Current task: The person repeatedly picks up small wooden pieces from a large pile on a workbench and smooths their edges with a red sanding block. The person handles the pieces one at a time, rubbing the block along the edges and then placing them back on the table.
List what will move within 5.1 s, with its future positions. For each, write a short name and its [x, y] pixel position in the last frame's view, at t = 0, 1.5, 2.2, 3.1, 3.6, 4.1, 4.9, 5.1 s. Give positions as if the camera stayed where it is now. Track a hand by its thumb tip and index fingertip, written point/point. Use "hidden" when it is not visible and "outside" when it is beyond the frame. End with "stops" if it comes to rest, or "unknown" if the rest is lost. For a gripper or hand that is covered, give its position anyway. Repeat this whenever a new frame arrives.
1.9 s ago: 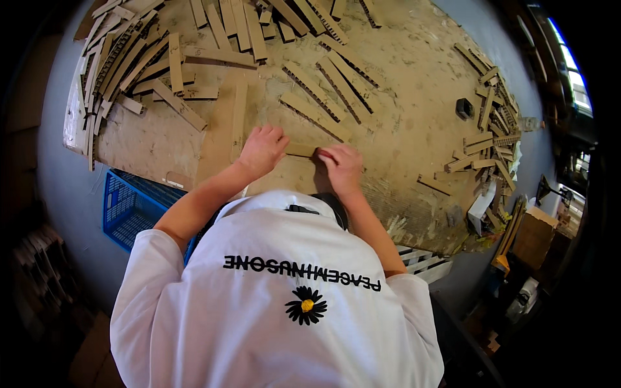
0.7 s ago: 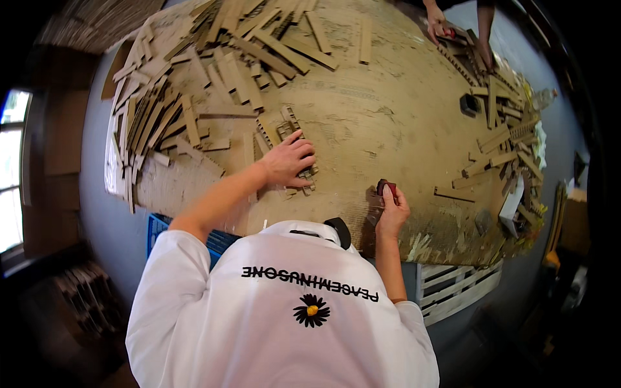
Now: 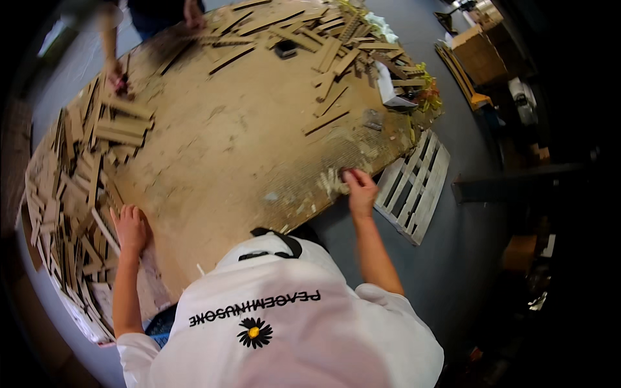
small red and black block: [345, 175] [352, 75] [419, 71] [351, 129] stops
shallow white box: [393, 85] [393, 85] [393, 85] [393, 85] [379, 87] [393, 80] stops
handful of cardboard strips: hidden [401, 73] [401, 73] [401, 73] [401, 73] [401, 76] [378, 78] [350, 63]
left hand: [141, 223]/[138, 208] [320, 93]/[317, 77] [376, 74]/[384, 60] [345, 79]/[341, 69] [381, 90]/[377, 64] [389, 80]/[390, 65] [347, 66]/[339, 51] [353, 77]/[343, 73]
right hand: [345, 172]/[347, 168] [356, 75]/[353, 73] [423, 73]/[418, 72] [407, 96]/[406, 94] [377, 98]/[375, 99] [415, 92]/[409, 89] [399, 77]/[396, 74] [391, 58]/[383, 46]

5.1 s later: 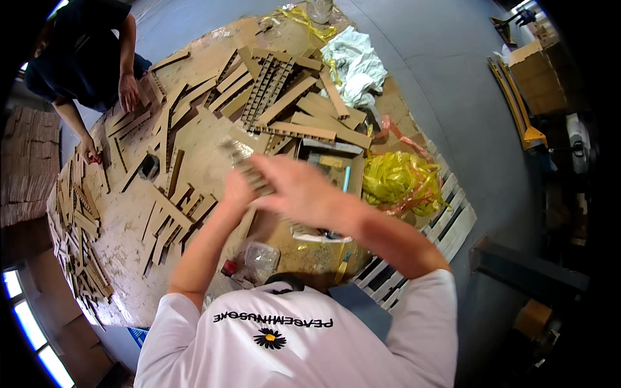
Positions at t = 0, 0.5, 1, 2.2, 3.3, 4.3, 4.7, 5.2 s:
small red and black block: [230, 268] hidden hidden [245, 257] [150, 161] [137, 164] [165, 249] [136, 280]
large bunch of cardboard strips: [291, 107] [289, 112] [243, 134] [187, 219] hidden hidden hidden hidden
left hand: [270, 176]/[262, 166] [300, 148]/[286, 141] [242, 147]/[249, 150] [184, 279]/[176, 264] [195, 224]/[195, 202] [133, 259]/[126, 246] [146, 271]/[136, 262] [139, 257]/[132, 250]
right hand: [269, 194]/[269, 159] [315, 113]/[333, 99] [257, 119]/[257, 103] [256, 258]/[263, 253] [151, 164]/[152, 158] [138, 163]/[141, 158] [174, 241]/[174, 236] [144, 273]/[142, 271]

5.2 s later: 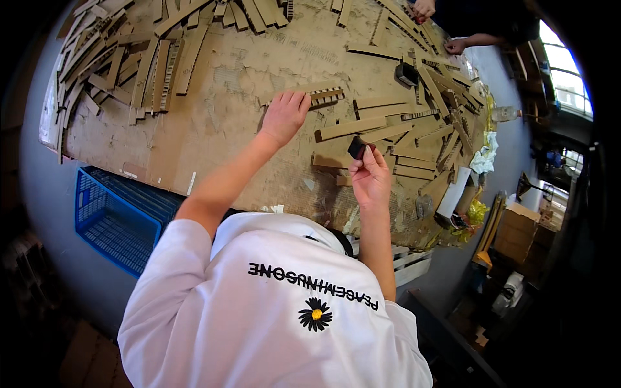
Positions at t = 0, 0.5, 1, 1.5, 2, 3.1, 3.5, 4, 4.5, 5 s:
small red and black block: [357, 147] [350, 108] [316, 87] [309, 87] [309, 89] [336, 72] [317, 109] [312, 110] stops
brown cardboard strip: [309, 95] [296, 90] [287, 92] [287, 92] [285, 92] [293, 94] [246, 44] [234, 35] stops
brown cardboard strip: [309, 103] [302, 109] [297, 100] [288, 101] [288, 101] [288, 101] [281, 105] [283, 109] stops
left hand: [300, 111]/[306, 97] [287, 121]/[295, 108] [286, 124]/[290, 105] [282, 101]/[279, 86] [282, 102]/[279, 88] [278, 102]/[280, 86] [239, 68]/[232, 52] [275, 123]/[275, 104] stops
right hand: [370, 150]/[368, 145] [350, 109]/[350, 104] [318, 91]/[321, 85] [311, 90]/[312, 85] [309, 93]/[310, 87] [337, 78]/[340, 71] [318, 112]/[318, 106] [311, 110]/[311, 106] stops

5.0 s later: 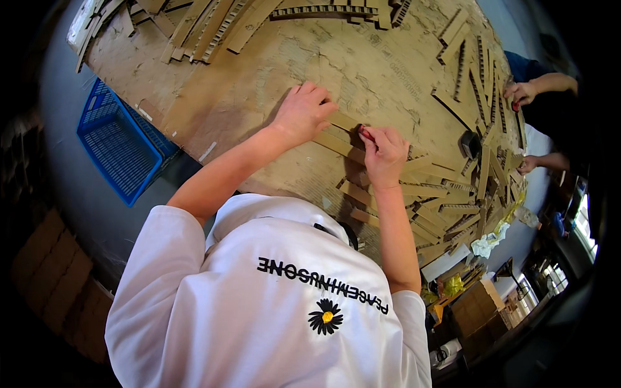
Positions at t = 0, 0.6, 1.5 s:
small red and black block: [365, 133] [374, 162] [344, 148]
brown cardboard strip: [340, 118] [311, 64] [310, 14]
left hand: [323, 125]/[334, 109] [294, 78]/[297, 56] [312, 144]/[323, 130]
right hand: [365, 135]/[367, 133] [374, 164]/[379, 159] [343, 150]/[347, 147]

